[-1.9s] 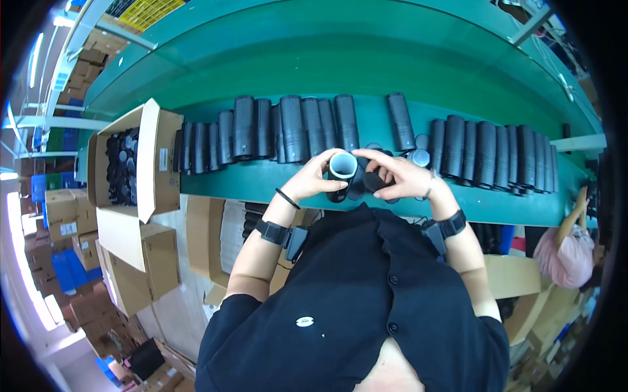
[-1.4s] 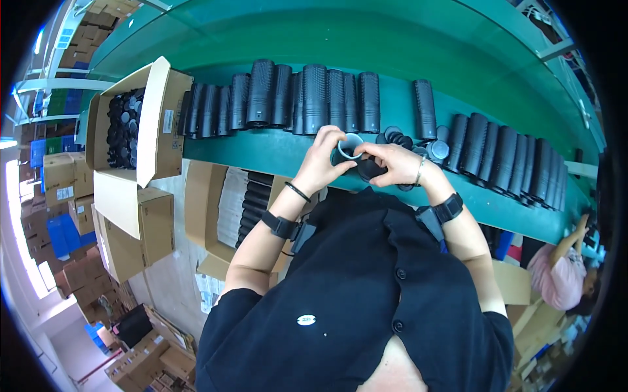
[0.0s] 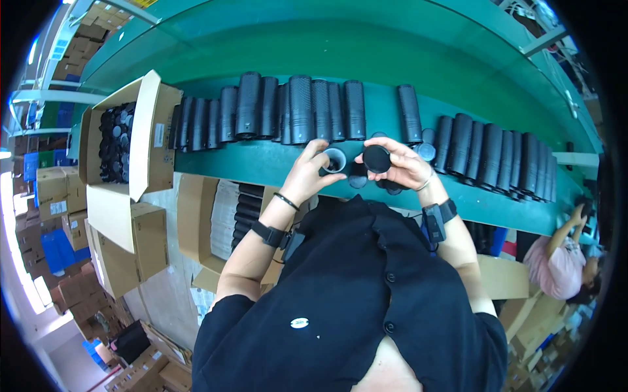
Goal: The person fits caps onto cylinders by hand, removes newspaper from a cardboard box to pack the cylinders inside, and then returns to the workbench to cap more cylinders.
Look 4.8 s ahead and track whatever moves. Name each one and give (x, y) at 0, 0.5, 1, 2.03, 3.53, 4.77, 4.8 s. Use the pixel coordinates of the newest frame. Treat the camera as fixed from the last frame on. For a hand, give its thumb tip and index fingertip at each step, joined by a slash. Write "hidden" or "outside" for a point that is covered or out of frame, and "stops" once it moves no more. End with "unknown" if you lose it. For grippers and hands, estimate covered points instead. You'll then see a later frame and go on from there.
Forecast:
black ribbed cylinder: (332, 163) (383, 162) (393, 162) (349, 153) (341, 158) (493, 114) (485, 104)
black round cap: (376, 159) (389, 154) (401, 151) (363, 154) (353, 161) hidden hidden
left hand: (340, 177)/(327, 167) (342, 169)/(336, 137) (351, 162)/(346, 133) (369, 177)/(361, 138) (362, 170)/(355, 138) (409, 108)/(388, 78) (411, 110)/(395, 79)
right hand: (392, 155)/(366, 142) (407, 155)/(386, 134) (415, 155)/(400, 133) (367, 169)/(360, 142) (356, 158)/(348, 149) (459, 140)/(464, 123) (459, 127)/(465, 116)

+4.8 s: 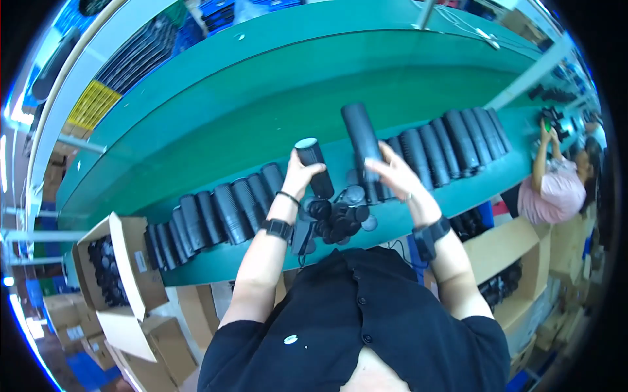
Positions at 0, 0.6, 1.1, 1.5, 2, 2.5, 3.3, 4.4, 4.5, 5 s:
black ribbed cylinder: (362, 140) (343, 101) (352, 127) stops
black ribbed cylinder: (315, 168) (285, 240) (280, 244) (281, 249) (274, 251) (271, 252) (275, 251) (292, 244) (290, 244) (300, 240)
black round cap: hidden hidden hidden hidden hidden hidden (307, 240) (303, 226) (304, 226) (313, 224)
left hand: (324, 167)/(301, 143) (297, 248)/(277, 222) (290, 252)/(274, 230) (292, 260)/(284, 255) (278, 261)/(258, 238) (278, 254)/(259, 238) (285, 257)/(267, 237) (300, 252)/(294, 222) (297, 253)/(293, 224) (312, 247)/(304, 219)
right hand: (365, 164)/(374, 143) (342, 118)/(342, 95) (297, 245)/(289, 241) (293, 253)/(290, 249) (315, 224)/(312, 223) (320, 248)/(297, 240) (317, 244)/(300, 235) (310, 232)/(293, 213) (311, 233)/(288, 216) (316, 236)/(304, 203)

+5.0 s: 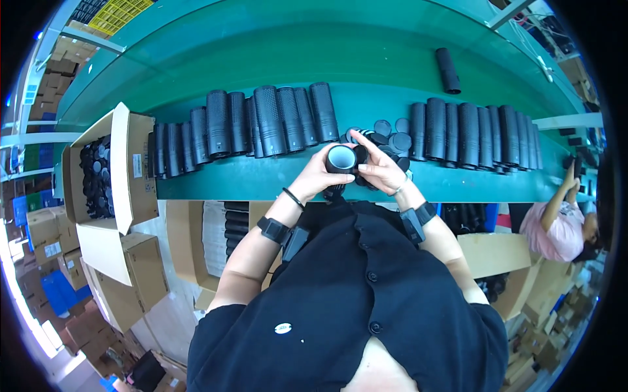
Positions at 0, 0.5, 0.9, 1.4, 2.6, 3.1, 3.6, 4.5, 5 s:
black ribbed cylinder: (339, 170) (330, 164) (342, 160) (348, 169) (333, 170) (321, 168) (390, 65) (443, 66) (443, 66)
black round cap: (360, 156) (383, 156) (360, 157) (351, 162) (333, 168) (317, 166) hidden hidden hidden
left hand: (353, 179)/(351, 148) (343, 180)/(337, 150) (351, 175)/(343, 145) (361, 184)/(350, 152) (342, 178)/(331, 140) (328, 168)/(317, 138) (312, 132)/(323, 123) (312, 149)/(316, 144) (345, 172)/(352, 170)
right hand: (363, 169)/(354, 132) (397, 165)/(373, 136) (368, 167)/(357, 143) (358, 179)/(348, 150) (337, 166)/(327, 158) (318, 160)/(310, 155) (388, 83)/(397, 76) (404, 57)/(398, 48) (459, 267)/(467, 244)

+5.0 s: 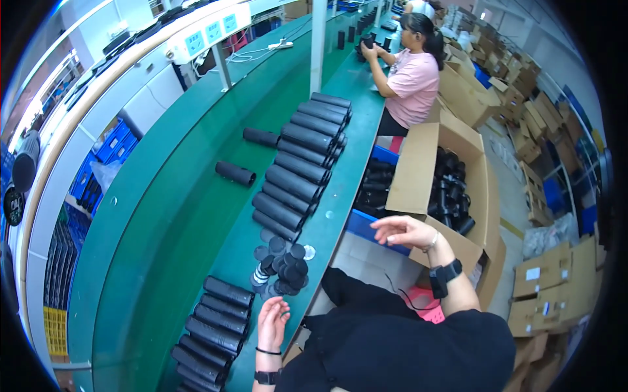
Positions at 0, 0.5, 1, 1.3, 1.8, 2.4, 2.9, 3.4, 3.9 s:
black flanged tube housing: hidden hidden hidden (419, 216) (420, 191) (358, 208) (372, 199) (226, 239) (184, 256)
black flanged tube housing: hidden hidden hidden hidden hidden (457, 204) (469, 166) (343, 146) (218, 193)
left hand: (275, 305)/(278, 299) (329, 273)/(331, 269) (388, 226)/(388, 225) (394, 214)/(394, 213) (438, 201)/(429, 195) (383, 217)/(365, 210) (393, 207)/(373, 199) (241, 249)/(223, 252) (182, 253)/(161, 249)
right hand: (389, 243)/(375, 228) (453, 245)/(456, 239) (431, 209)/(434, 207) (418, 204)/(422, 213) (439, 211)/(433, 197) (445, 201)/(447, 208) (473, 178)/(468, 176) (379, 142)/(362, 133) (218, 191)/(211, 175)

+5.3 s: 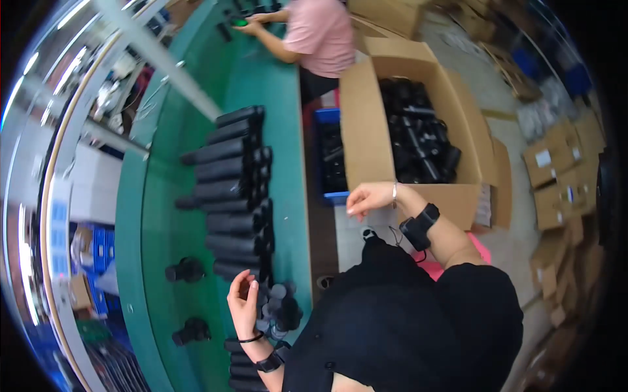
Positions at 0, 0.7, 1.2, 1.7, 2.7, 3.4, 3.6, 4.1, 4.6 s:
black flanged tube housing: hidden (443, 137) (439, 136) (392, 138) (315, 242) outside outside outside outside
black flanged tube housing: hidden hidden hidden hidden (416, 132) outside outside (184, 386) (190, 375)
left hand: (256, 281)/(250, 270) (350, 209)/(344, 197) (357, 208)/(350, 198) (393, 155)/(384, 154) (334, 271)/(308, 249) outside outside outside outside
right hand: (350, 214)/(351, 217) (437, 156)/(438, 150) (440, 144)/(446, 134) (403, 173)/(397, 157) (440, 140)/(431, 114) (219, 381)/(188, 374) (199, 377)/(177, 372) (202, 362)/(185, 361) (204, 360)/(184, 360)

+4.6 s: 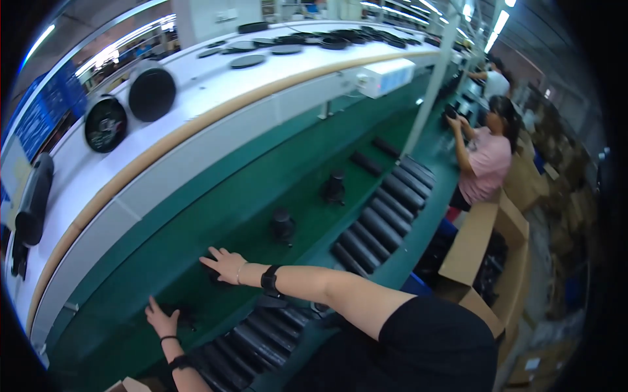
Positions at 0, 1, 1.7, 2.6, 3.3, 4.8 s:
black ribbed cylinder: hidden (263, 348) (254, 343) (275, 353) (306, 349) (314, 340)
right hand: (223, 280)/(206, 259) (350, 312)/(338, 307) (367, 327)/(366, 327) (336, 318)/(339, 322) (317, 257)/(315, 255) (325, 346)/(321, 343)

